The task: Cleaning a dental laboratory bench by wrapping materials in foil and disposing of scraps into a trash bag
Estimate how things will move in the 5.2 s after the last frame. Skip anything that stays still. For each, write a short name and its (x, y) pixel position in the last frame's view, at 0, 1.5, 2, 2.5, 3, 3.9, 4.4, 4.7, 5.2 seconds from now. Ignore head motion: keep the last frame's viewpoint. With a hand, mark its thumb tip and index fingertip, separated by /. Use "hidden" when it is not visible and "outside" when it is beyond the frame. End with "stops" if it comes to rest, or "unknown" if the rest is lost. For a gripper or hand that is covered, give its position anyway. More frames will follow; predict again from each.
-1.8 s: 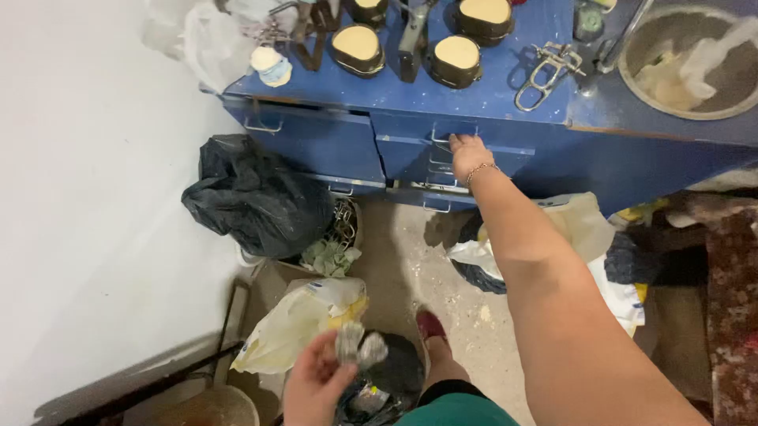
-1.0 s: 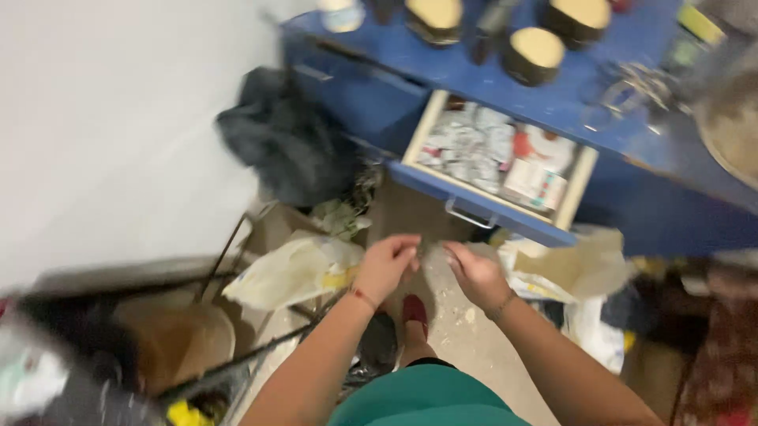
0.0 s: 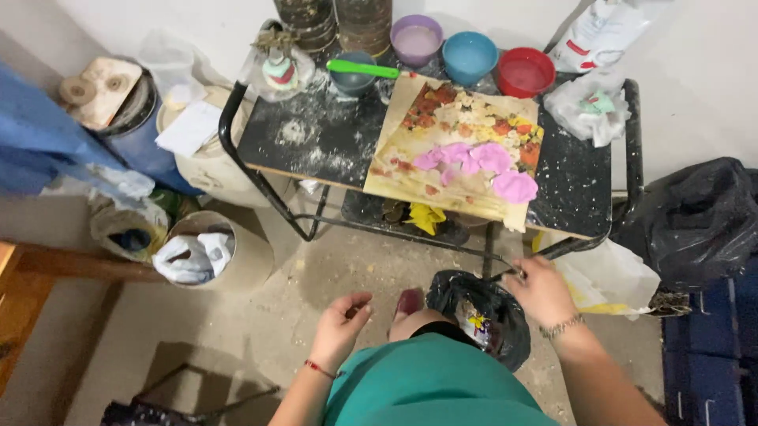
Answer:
thin metal knife: (509, 266) (470, 144) (447, 142) hidden hidden (455, 134) (451, 143) hidden hidden
horseshoe-shaped metal impression tray: (448, 157) (441, 133) (432, 131) (425, 125) (439, 145) (436, 141) (438, 160) (438, 157) (440, 142)
pink horseshoe dental impression material: (448, 156) (443, 121) (430, 112) (424, 101) (429, 123) (431, 117) (429, 130) (429, 126) (436, 109)
left hand: (368, 308)/(370, 298) (452, 120)/(457, 116) (437, 130)/(439, 123) (433, 110)/(431, 120) (441, 116)/(458, 137) (443, 121)/(445, 135) (446, 146)/(444, 157) (440, 138)/(441, 148) (444, 123)/(454, 129)
right hand: (507, 278)/(513, 266) (476, 148)/(478, 153) (452, 151)/(455, 162) (432, 150)/(436, 166) (429, 150)/(448, 176) (463, 143)/(470, 149) (443, 147)/(451, 160) (431, 155)/(433, 175) (423, 158)/(425, 182)

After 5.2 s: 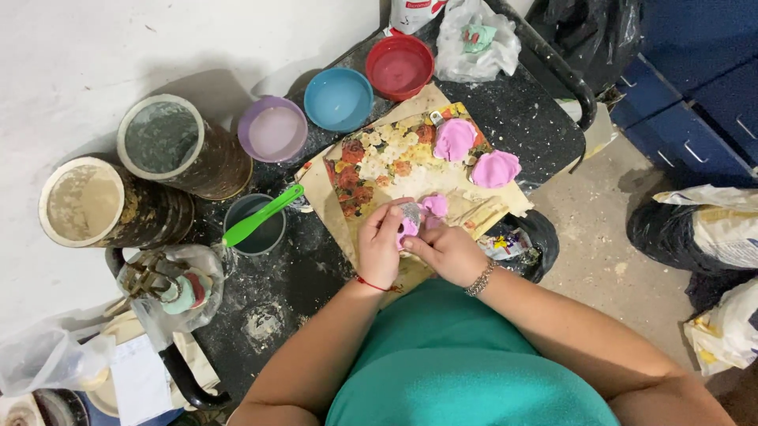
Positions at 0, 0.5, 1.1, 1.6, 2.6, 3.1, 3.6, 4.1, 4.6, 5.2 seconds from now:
thin metal knife: hidden hidden (423, 211) hidden hidden (428, 196) hidden hidden hidden (408, 208)
horseshoe-shaped metal impression tray: (407, 218) (383, 211) (413, 222) (408, 216) (399, 204) (376, 197) (387, 200) (376, 189) (394, 199) (400, 196)
pink horseshoe dental impression material: (407, 230) (387, 222) (408, 236) (407, 228) (414, 221) (408, 231) stops
left hand: (400, 206)/(411, 199) (374, 200)/(395, 193) (403, 201)/(410, 215) (403, 198)/(414, 215) (374, 196)/(424, 201) (347, 191)/(378, 174) (360, 196)/(395, 181) (354, 180)/(384, 161) (385, 177)/(412, 181) (398, 178)/(410, 183)
right hand: (407, 244)/(427, 258) (422, 214)/(454, 226) (433, 221)/(437, 221) (435, 205)/(448, 206) (406, 234)/(431, 238) (434, 216)/(440, 198) (408, 233)/(422, 239) (435, 212)/(431, 195) (423, 224)/(419, 214) (426, 227)/(418, 215)

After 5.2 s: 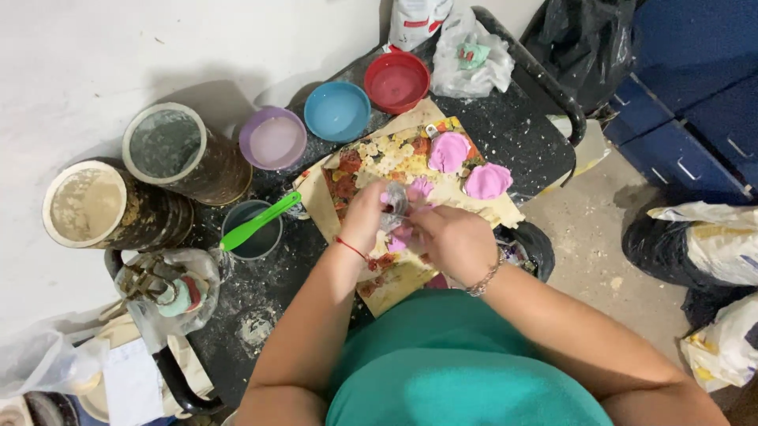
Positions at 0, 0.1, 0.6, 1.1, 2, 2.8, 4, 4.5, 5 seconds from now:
thin metal knife: (400, 215) hidden hidden hidden hidden hidden hidden hidden (735, 137)
horseshoe-shaped metal impression tray: (393, 204) (396, 205) (401, 204) (391, 206) (394, 201) (406, 209) (434, 234) (738, 127) hidden
left hand: (391, 186)/(403, 191) (394, 188)/(401, 198) (384, 192)/(411, 190) (357, 193)/(411, 190) (379, 195)/(412, 184) (404, 180)/(414, 190) (398, 229)/(393, 240) unknown
right hand: (418, 234)/(410, 222) (420, 237)/(414, 227) (409, 224)/(423, 227) (412, 215)/(428, 221) (401, 224)/(414, 226) (425, 218)/(428, 205) (451, 243)/(444, 238) (739, 141)/(726, 145) (719, 127)/(710, 137)

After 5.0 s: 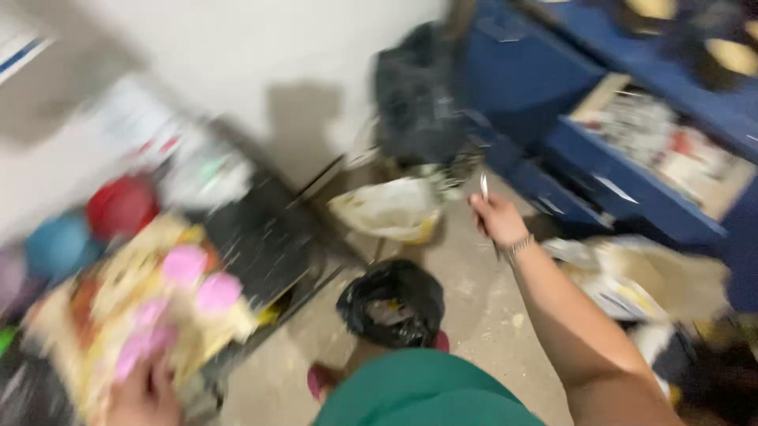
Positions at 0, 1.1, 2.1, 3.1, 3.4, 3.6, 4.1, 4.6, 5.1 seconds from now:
thin metal knife: (488, 207) (123, 306) (97, 371) hidden hidden hidden (134, 330) (108, 344) (79, 360)
wide perforated metal impression tray: (185, 264) hidden (138, 340) (140, 358) (140, 356) (146, 345) (150, 347) (124, 355) (121, 338)
pink horseshoe dental impression material: (144, 347) (102, 356) hidden (73, 368) (73, 368) hidden hidden hidden hidden
pink rounded dental impression material: (185, 264) (126, 316) (47, 375) (50, 389) (50, 387) (77, 370) (71, 375) (38, 390) (90, 365)
right hand: (472, 199)/(470, 208) (130, 304)/(121, 293) (97, 378)/(115, 367) (59, 404)/(108, 403) (62, 397)/(110, 402) (82, 383)/(130, 384) (129, 367)/(143, 330) (56, 401)/(58, 377) (87, 385)/(104, 360)

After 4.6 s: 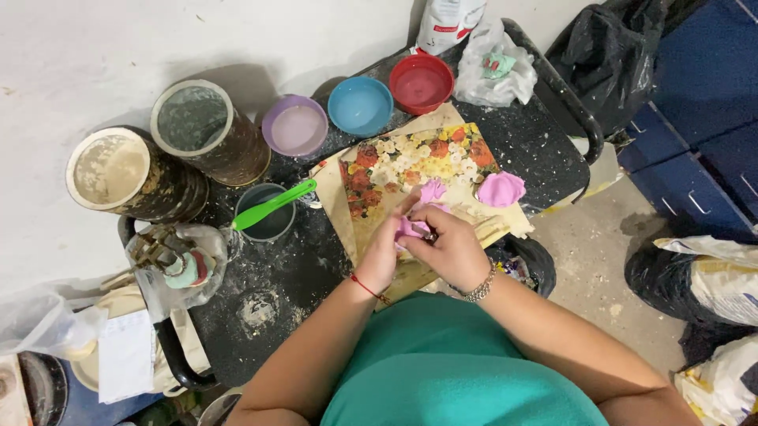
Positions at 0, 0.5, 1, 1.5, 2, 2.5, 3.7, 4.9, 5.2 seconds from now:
thin metal knife: (432, 207) (424, 213) (415, 219) (426, 228) hidden hidden hidden (433, 218) hidden
wide perforated metal impression tray: (406, 227) (381, 215) (396, 224) (408, 239) (404, 227) (378, 212) (395, 223) (410, 215) (412, 214)
pink rounded dental impression material: (412, 227) (433, 219) (383, 236) (398, 261) (405, 254) (414, 260) (424, 247) stops
left hand: (399, 206)/(421, 195) (375, 207)/(388, 186) (384, 212)/(407, 209) (414, 231)/(429, 226) (397, 235)/(418, 197) (375, 214)/(387, 184) (401, 212)/(408, 203) (407, 198)/(424, 184) (410, 202)/(426, 185)
right hand: (402, 245)/(410, 223) (428, 238)/(435, 221) (426, 222)/(436, 222) (425, 246)/(441, 246) (412, 250)/(430, 265) (427, 249)/(455, 252) (417, 257)/(424, 258) (422, 238)/(447, 220) (411, 250)/(446, 230)

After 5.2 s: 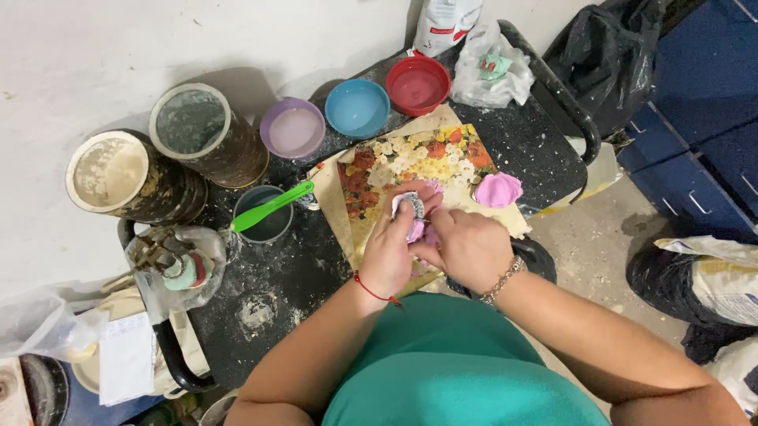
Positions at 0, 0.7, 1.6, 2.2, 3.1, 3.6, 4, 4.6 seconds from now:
wide perforated metal impression tray: (409, 213) (376, 207) (405, 217) (397, 214) (418, 222) (414, 234) (413, 246) (406, 243)
left hand: (406, 201)/(422, 184) (337, 202)/(379, 174) (400, 220)/(398, 223) (388, 218)/(388, 211) (402, 235)/(412, 227) (411, 236)/(411, 242) (413, 238)/(413, 238) (408, 240)/(409, 245)
right hand: (408, 249)/(443, 229) (414, 234)/(433, 244) (433, 215)/(430, 227) (427, 239)/(427, 230) (437, 216)/(436, 235) (447, 223)/(442, 225) (419, 289)/(443, 246) (415, 285)/(441, 253)

